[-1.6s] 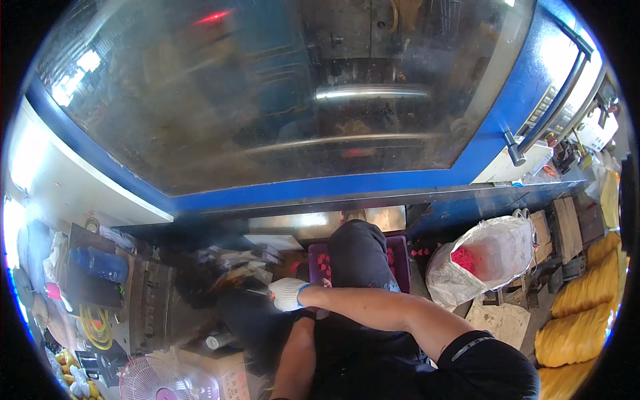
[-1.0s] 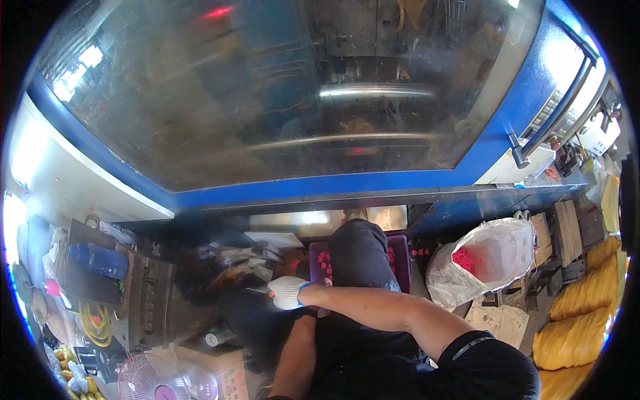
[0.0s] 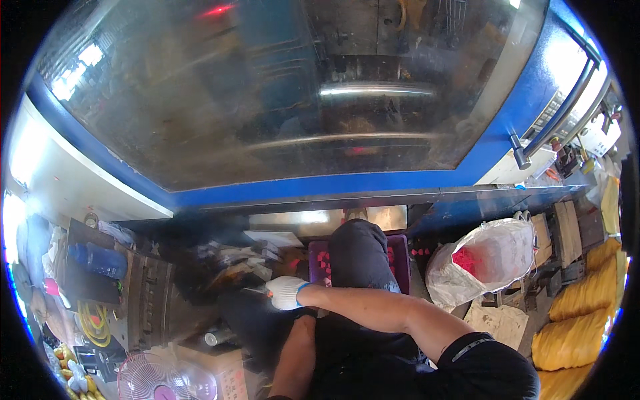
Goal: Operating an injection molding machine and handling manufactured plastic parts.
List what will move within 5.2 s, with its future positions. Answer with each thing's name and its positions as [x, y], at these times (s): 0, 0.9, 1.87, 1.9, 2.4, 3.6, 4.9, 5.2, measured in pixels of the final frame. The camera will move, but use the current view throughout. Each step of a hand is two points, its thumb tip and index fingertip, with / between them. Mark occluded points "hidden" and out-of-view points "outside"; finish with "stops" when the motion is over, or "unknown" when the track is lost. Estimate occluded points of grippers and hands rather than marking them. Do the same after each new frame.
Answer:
blue sliding machine door with window: [300, 100] [300, 100] [300, 100] [300, 100] [300, 100] [295, 67] [135, 144] [129, 154]
orange-handled pliers: [259, 291] [259, 292] [259, 291] [259, 292] [259, 292] [519, 170] [337, 13] [330, 17]
left hand: [328, 295]/[330, 295] [330, 291]/[331, 292] [330, 296]/[329, 296] [330, 296]/[329, 297] [328, 294]/[327, 294] [309, 260]/[308, 256] [203, 176]/[211, 179] [191, 189]/[188, 174]
right hand: [276, 298]/[275, 296] [276, 298]/[275, 295] [275, 298]/[275, 296] [275, 298]/[275, 296] [275, 298]/[275, 297] [518, 172]/[520, 143] [329, 21]/[332, 23] [332, 27]/[332, 29]

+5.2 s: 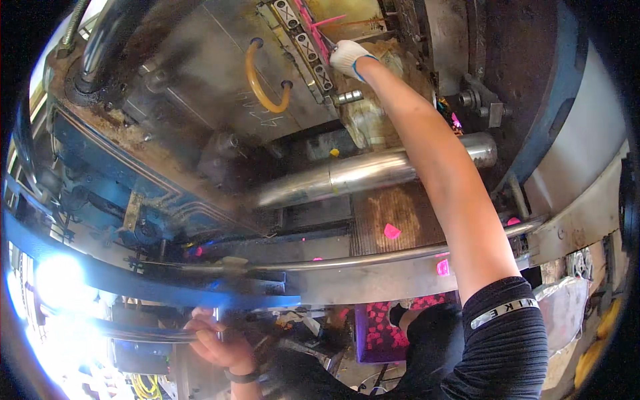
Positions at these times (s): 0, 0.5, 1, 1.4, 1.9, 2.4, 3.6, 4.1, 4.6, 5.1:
blue sliding machine door with window: [140, 285] [138, 286] [136, 285] [133, 286] [135, 298] [140, 299] [146, 293] [137, 290] [129, 293] [128, 258]
orange-handled pliers: [331, 46] [321, 42] [355, 49] [336, 35] [323, 25] [325, 8] hidden [335, 39] [336, 47] [375, 66]
pink molded runner with parts: [313, 27] [304, 25] [341, 29] [389, 57] hidden hidden hidden hidden hidden hidden
left hand: [202, 330]/[196, 312] [212, 331]/[208, 318] [212, 329]/[222, 329] [211, 332]/[222, 333] [211, 332]/[221, 334] [211, 333]/[224, 336] [223, 334]/[231, 336] [215, 331]/[229, 336] [217, 332]/[230, 338] [237, 332]/[247, 331]
right hand: [337, 59]/[339, 60] [328, 55]/[332, 56] [356, 64]/[361, 70] [323, 41]/[330, 43] [315, 28]/[322, 29] [307, 12]/[316, 16] outside/[338, 3] [323, 44]/[325, 51] [329, 57]/[334, 59] [363, 70]/[373, 72]

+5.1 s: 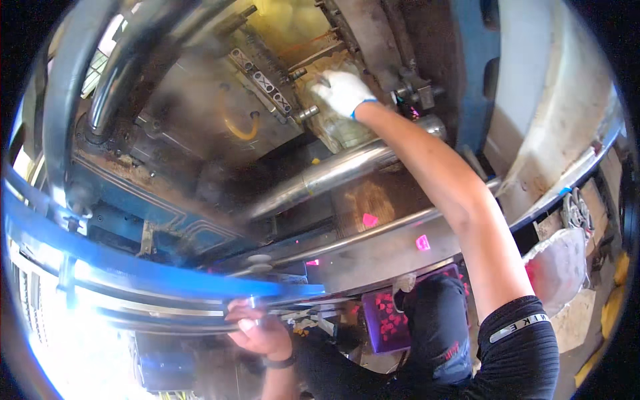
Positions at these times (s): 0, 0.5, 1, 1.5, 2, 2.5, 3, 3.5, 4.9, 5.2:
blue sliding machine door with window: [145, 280] [113, 245] [191, 226] [256, 200] [270, 200] [383, 191] [376, 183] [380, 175] [273, 219] [252, 191]
orange-handled pliers: [323, 81] [315, 291] [483, 266] [564, 202] [563, 186] [570, 185] [559, 178] [558, 174] [576, 172] [573, 180]
left hand: [242, 317]/[251, 317] [323, 298]/[312, 296] [450, 302]/[436, 270] [332, 323]/[328, 315] [348, 324]/[346, 321] [358, 320]/[359, 318] [357, 319]/[356, 317] [361, 321]/[360, 318] [359, 324]/[361, 322] [363, 325]/[367, 323]
right hand: [313, 87]/[323, 87] [312, 304]/[314, 268] [451, 276]/[488, 233] [549, 200]/[557, 191] [551, 192]/[569, 174] [560, 188]/[569, 173] [551, 184]/[561, 167] [551, 184]/[561, 165] [558, 178]/[567, 164] [546, 166]/[561, 139]

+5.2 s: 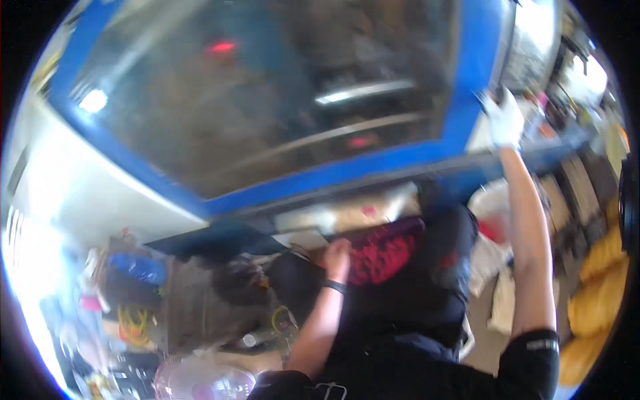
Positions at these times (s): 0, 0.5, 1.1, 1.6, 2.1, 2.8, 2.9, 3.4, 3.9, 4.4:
blue sliding machine door with window: [280, 90] [267, 76] [338, 17] [319, 12] [310, 3] [315, 11] [313, 12] [342, 17] [344, 38] [356, 4]
orange-handled pliers: [500, 98] [498, 105] [496, 114] [481, 121] [476, 122] [474, 127] [476, 129] hidden hidden hidden
left hand: [340, 245]/[344, 244] [359, 245]/[359, 243] [346, 251]/[346, 248] [389, 224]/[388, 220] [433, 209]/[430, 204] [479, 138]/[463, 131] [485, 133]/[467, 125] [491, 119]/[479, 108] [496, 110]/[485, 100] [495, 115]/[486, 111]
right hand: [480, 90]/[493, 84] [490, 98]/[491, 98] [484, 109]/[488, 104] [473, 122]/[480, 119] [467, 124]/[480, 121] [466, 128]/[475, 125] [468, 129]/[476, 126] [471, 132]/[472, 122] [481, 127]/[477, 124] [478, 135]/[478, 122]

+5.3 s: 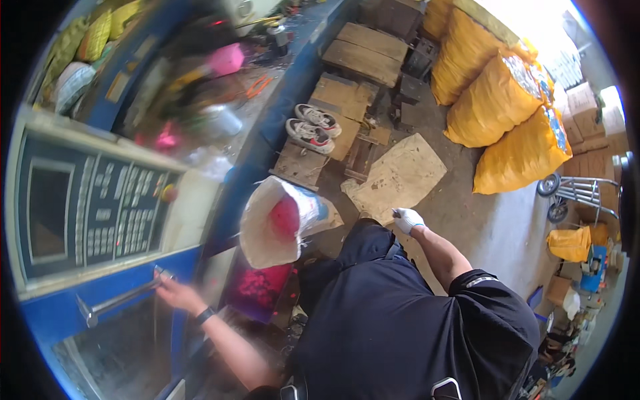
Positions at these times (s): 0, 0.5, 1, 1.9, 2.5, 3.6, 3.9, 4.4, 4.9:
blue sliding machine door with window: [115, 350] [142, 338] stops
orange-handled pliers: [396, 213] [451, 200] [460, 239] [519, 69] hidden hidden [368, 199] [270, 341] [220, 387]
yellow foam block: [487, 22] [487, 22] [487, 22] [487, 22] [480, 17] [311, 151] [308, 241] [277, 297] [245, 332]
lined bucket of pink plastic: hidden hidden hidden hidden hidden [419, 339] [419, 339] [420, 348] [413, 365]
left hand: [162, 276]/[155, 271] [198, 255]/[188, 259] [335, 134]/[332, 134] [351, 107]/[350, 111] [431, 143]/[427, 150] [445, 266]/[441, 267] [459, 273]/[458, 271] [431, 333]/[430, 332] [408, 395]/[408, 394]
right hand: [397, 217]/[396, 215] [451, 206]/[449, 204] [457, 240]/[456, 245] [515, 56]/[512, 60] [511, 40]/[511, 30] [402, 9]/[397, 9] [332, 225]/[341, 212] [266, 352]/[259, 342] [219, 390]/[220, 385]

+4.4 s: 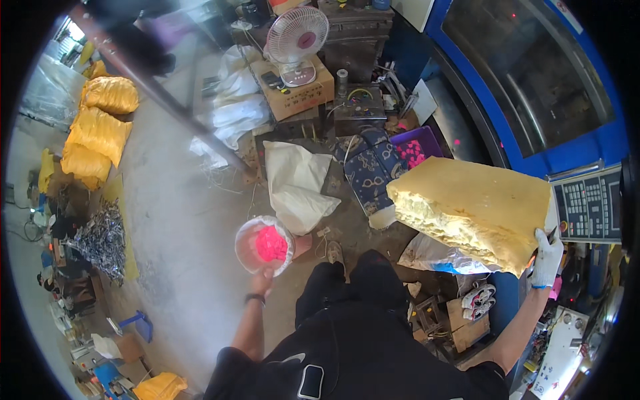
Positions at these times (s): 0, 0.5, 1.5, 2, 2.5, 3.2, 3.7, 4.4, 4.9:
orange-handled pliers: [545, 245] [529, 145] hidden hidden hidden hidden hidden hidden hidden
yellow foam block: [470, 210] [457, 144] [504, 23] hidden hidden hidden hidden hidden hidden
lined bucket of pink plastic: [265, 246] [264, 231] hidden hidden hidden hidden hidden hidden hidden
left hand: [270, 268]/[269, 267] [225, 191]/[220, 190] [288, 100]/[289, 97] outside outside [351, 4]/[341, 4] [351, 6]/[340, 6] [350, 4]/[345, 5] [338, 18]/[340, 18]
right hand: [541, 231]/[539, 229] [521, 133]/[522, 140] [588, 108]/[602, 99] unknown

